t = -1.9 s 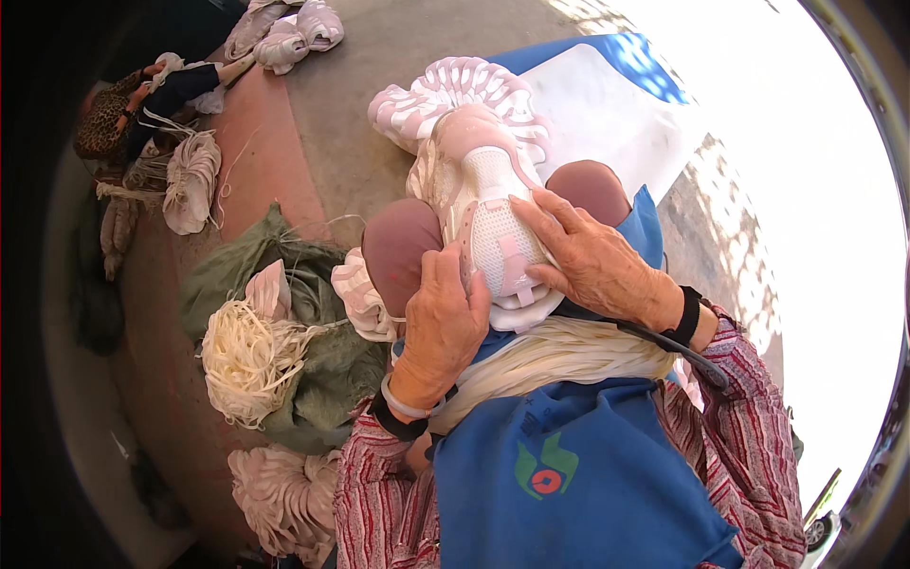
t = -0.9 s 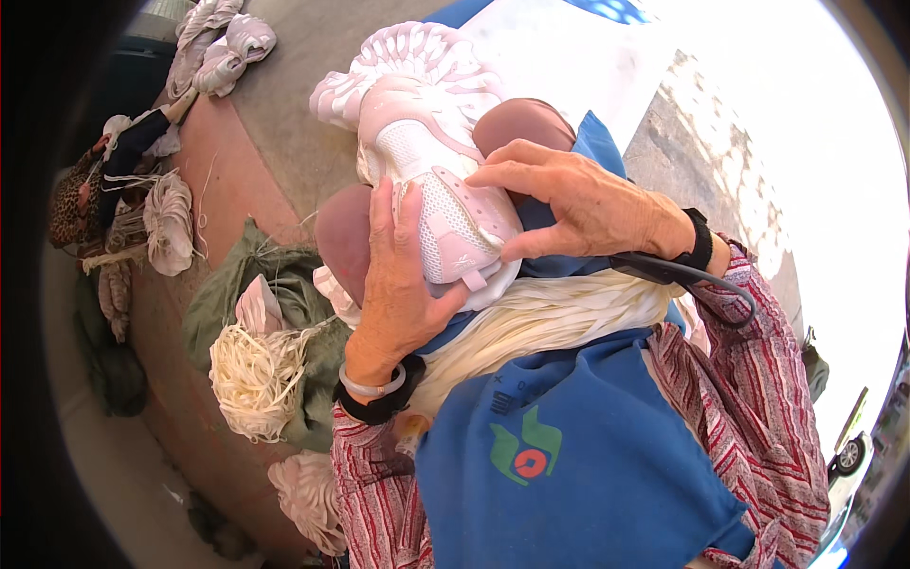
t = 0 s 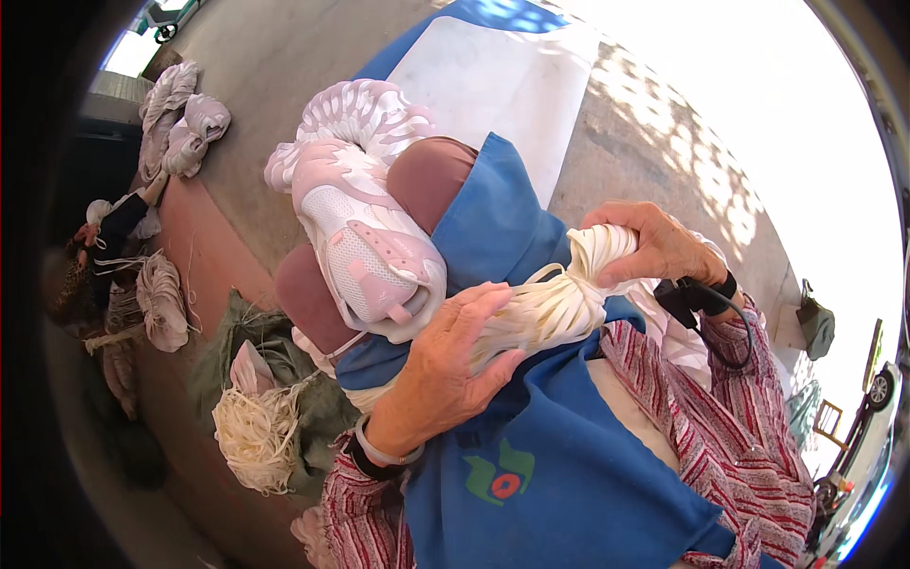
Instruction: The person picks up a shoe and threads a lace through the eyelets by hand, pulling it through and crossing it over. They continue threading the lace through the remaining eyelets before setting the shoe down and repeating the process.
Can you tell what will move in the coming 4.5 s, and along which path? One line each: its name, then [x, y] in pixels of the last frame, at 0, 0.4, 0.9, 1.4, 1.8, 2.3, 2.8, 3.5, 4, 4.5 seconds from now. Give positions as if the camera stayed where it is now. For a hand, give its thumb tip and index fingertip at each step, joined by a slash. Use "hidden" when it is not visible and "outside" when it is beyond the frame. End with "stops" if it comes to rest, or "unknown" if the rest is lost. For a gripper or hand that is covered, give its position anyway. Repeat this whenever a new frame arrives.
pink and white shoe upper: [367, 239] [367, 239] [367, 239] [367, 239] [367, 239] [367, 239] [343, 256] [345, 248] stops
knotted bundle of cream laces: [533, 313] [402, 320] [255, 490] [457, 342] [462, 350] [470, 353] stops
thin white tie string: [346, 346] [346, 346] [346, 346] [346, 346] [346, 346] [359, 342] [349, 344] [349, 344] [359, 333] [328, 335]
left hand: [517, 353]/[508, 294] [418, 403]/[422, 320] [224, 541]/[179, 460] [515, 379]/[494, 296] [538, 349]/[513, 290] [358, 355]/[346, 357] [379, 374]/[367, 385] [333, 374]/[326, 367] [353, 359]/[338, 358] [297, 326]/[294, 345]
right hand: [599, 284]/[581, 236] [563, 208]/[528, 153] [481, 219]/[460, 191] [408, 127]/[405, 122] [440, 86]/[445, 88] [392, 284]/[349, 255] [391, 279]/[333, 271] [392, 265]/[332, 258] [395, 266]/[336, 252] [396, 275]/[338, 254]

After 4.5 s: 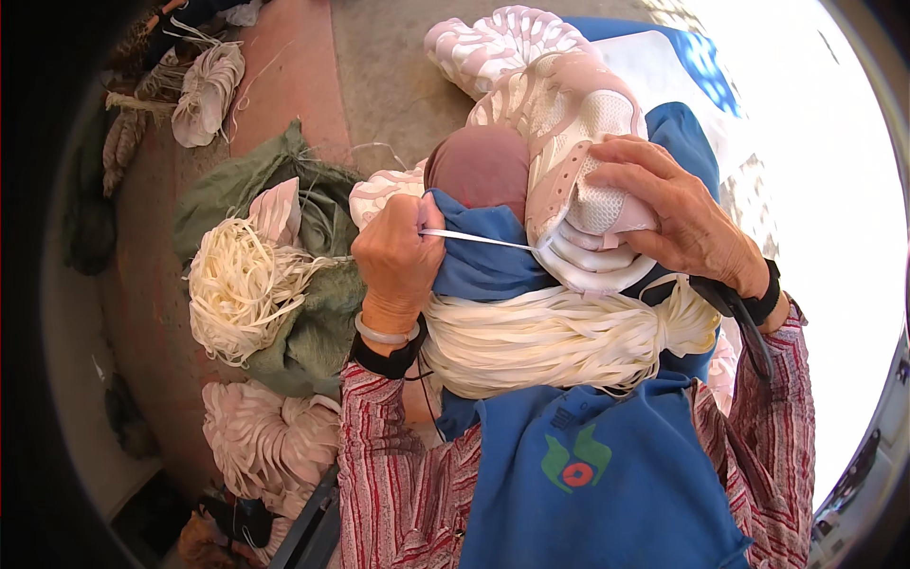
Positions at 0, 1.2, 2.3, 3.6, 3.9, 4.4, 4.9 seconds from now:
pink and white shoe upper: [583, 171] [594, 176] [599, 176] stops
knotted bundle of cream laces: [566, 339] [566, 339] [566, 339] [580, 311] [597, 311] [583, 310] [583, 321]
flat cream shoelace: hidden hidden hidden hidden [730, 295] [782, 296] [799, 265]
thin white tie string: [473, 238] [478, 256] hidden hidden hidden [515, 248] [515, 248]
left hand: [432, 202]/[418, 221] [403, 195]/[402, 198] [594, 261]/[631, 177] [659, 340]/[699, 290] [670, 337]/[710, 279] [673, 339]/[714, 292] [759, 304]/[774, 194]
right hand: [621, 239]/[598, 180] [627, 259]/[605, 189] [691, 277]/[690, 233] [715, 316]/[709, 311] [739, 298]/[733, 293] [873, 291]/[871, 288] [857, 247]/[837, 217]

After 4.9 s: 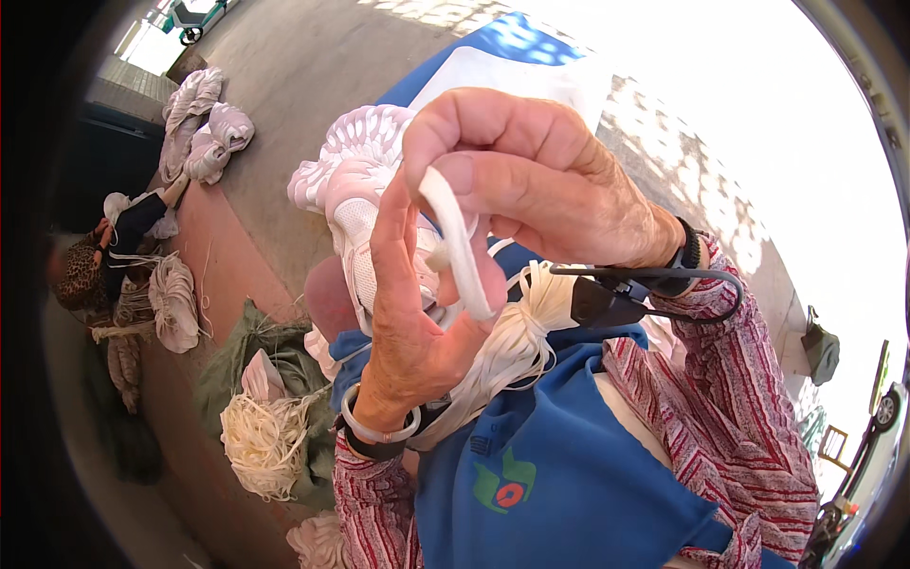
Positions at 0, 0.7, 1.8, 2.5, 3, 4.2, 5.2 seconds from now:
pink and white shoe upper: [363, 228] [363, 228] [353, 259] [375, 252] stops
flat cream shoelace: [455, 235] [397, 287] [412, 302] [425, 311] [391, 318] [372, 296] [421, 332]
left hand: [495, 284]/[421, 188] [245, 264]/[286, 270] [402, 306]/[376, 305] [402, 315]/[377, 306] [299, 341]/[317, 342] [348, 302]/[372, 298] [428, 352]/[425, 340]
right hand: [460, 156]/[411, 168] [569, 253]/[571, 253] [450, 313]/[427, 240] [447, 316]/[424, 251] [454, 224]/[439, 220] [374, 220]/[371, 211] [409, 188]/[396, 214]

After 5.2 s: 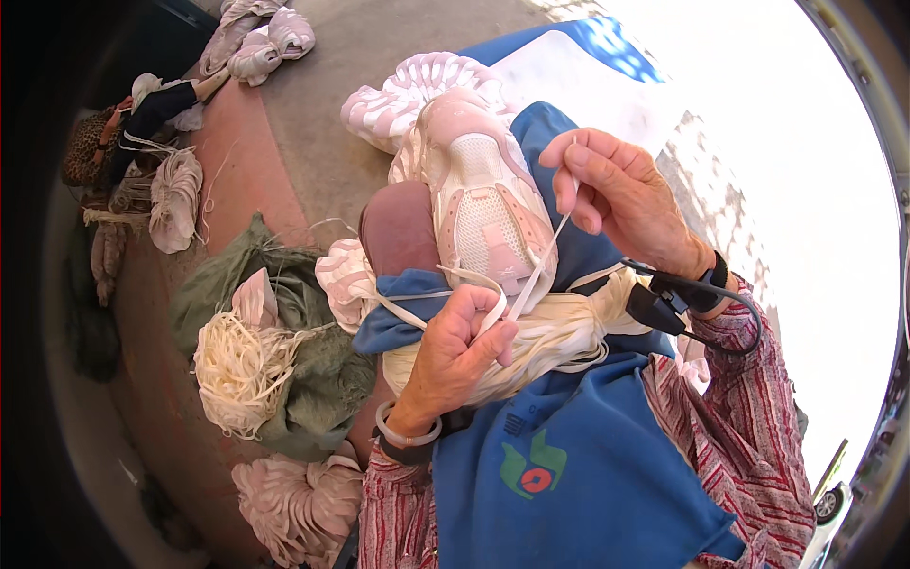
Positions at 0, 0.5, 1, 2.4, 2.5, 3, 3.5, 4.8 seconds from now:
flat cream shoelace: [519, 303] [474, 238] [464, 258] [491, 254] [490, 256] [492, 254] [493, 256] [488, 261]
left hand: [508, 325]/[502, 311] [172, 389]/[170, 360] [404, 248]/[412, 236] [477, 213]/[472, 201] stops
right hand: [572, 149]/[540, 169] [724, 79]/[695, 56] [507, 214]/[498, 202] [512, 208]/[521, 198] [513, 209]/[521, 199] [509, 206]/[515, 197] [512, 204]/[516, 194] [511, 217]/[512, 203]

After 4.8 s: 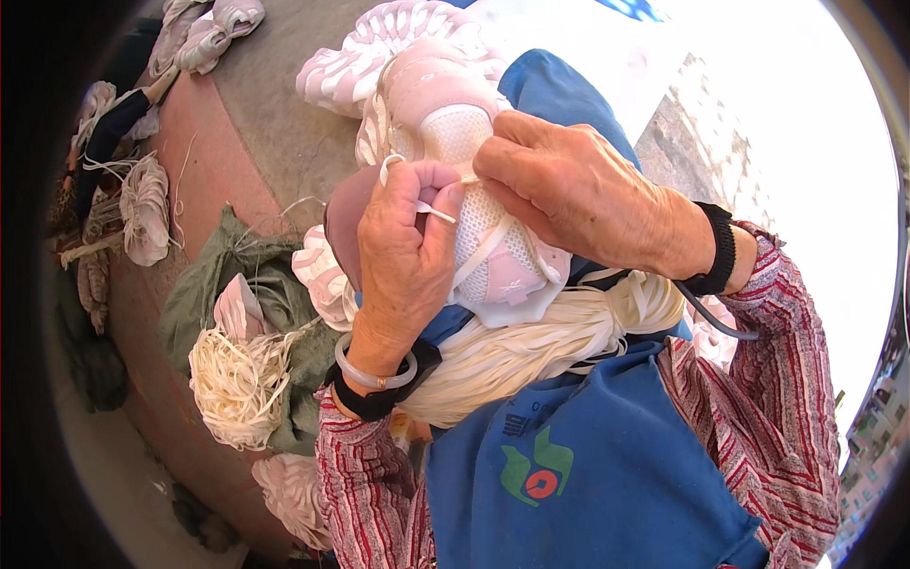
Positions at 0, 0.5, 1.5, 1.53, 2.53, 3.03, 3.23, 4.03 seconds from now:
pink and white shoe upper: [476, 181] [473, 171] [502, 169] [502, 169] [502, 169] [502, 169] [502, 169] [487, 196]
flat cream shoelace: [483, 249] [480, 249] [468, 187] [469, 185] [465, 243] [484, 253] [466, 254] [395, 326]
left hand: [459, 186]/[449, 179] [455, 206]/[435, 187] [337, 281]/[332, 291] [339, 290]/[333, 298] [425, 261]/[449, 220] [518, 266]/[525, 239] [492, 268]/[491, 234] [155, 489]/[132, 422]
right hand: [507, 191]/[507, 174] [491, 198]/[472, 183] [601, 97]/[585, 78] [608, 92]/[590, 72] [531, 282]/[489, 257] [511, 289]/[486, 263] [538, 273]/[509, 248] [542, 213]/[543, 171]

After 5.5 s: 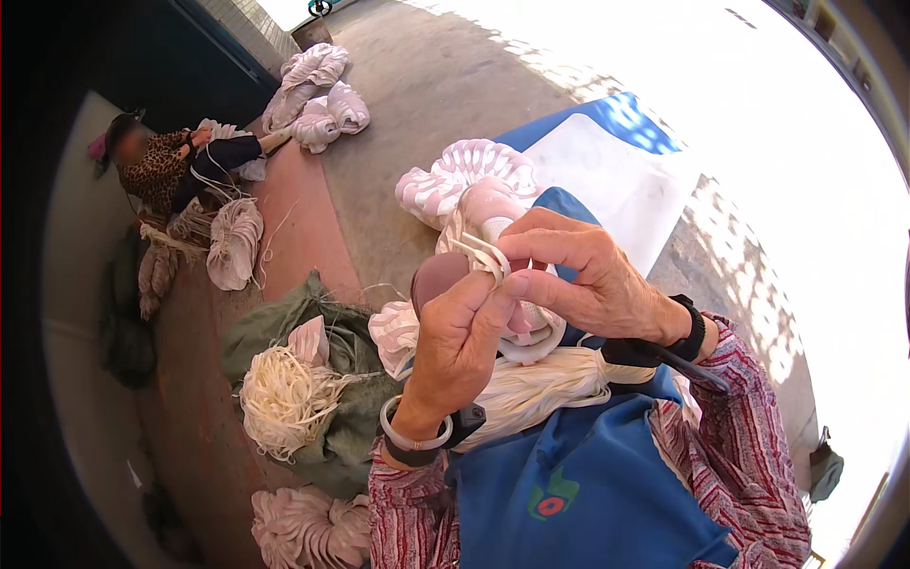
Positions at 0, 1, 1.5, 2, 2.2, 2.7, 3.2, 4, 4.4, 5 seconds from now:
flat cream shoelace: [486, 259] [508, 254] [490, 275] [498, 255] [499, 278] [490, 259] [498, 251] [502, 252] [499, 253] [493, 256]
left hand: [507, 287]/[526, 291] [487, 280]/[512, 275] [176, 434]/[179, 406] [437, 292]/[449, 265] [460, 290]/[484, 275] [481, 303]/[484, 289] [499, 294]/[515, 270] [505, 294]/[530, 274] [504, 292]/[528, 280] [510, 333]/[525, 317]
right hand: [514, 288]/[491, 264] [532, 226]/[500, 229] [885, 171]/[877, 155] [568, 232]/[548, 220] [534, 265]/[507, 255] [524, 290]/[501, 277] [517, 298]/[496, 278] [522, 287]/[499, 279] [523, 296]/[495, 296] [510, 354]/[484, 334]

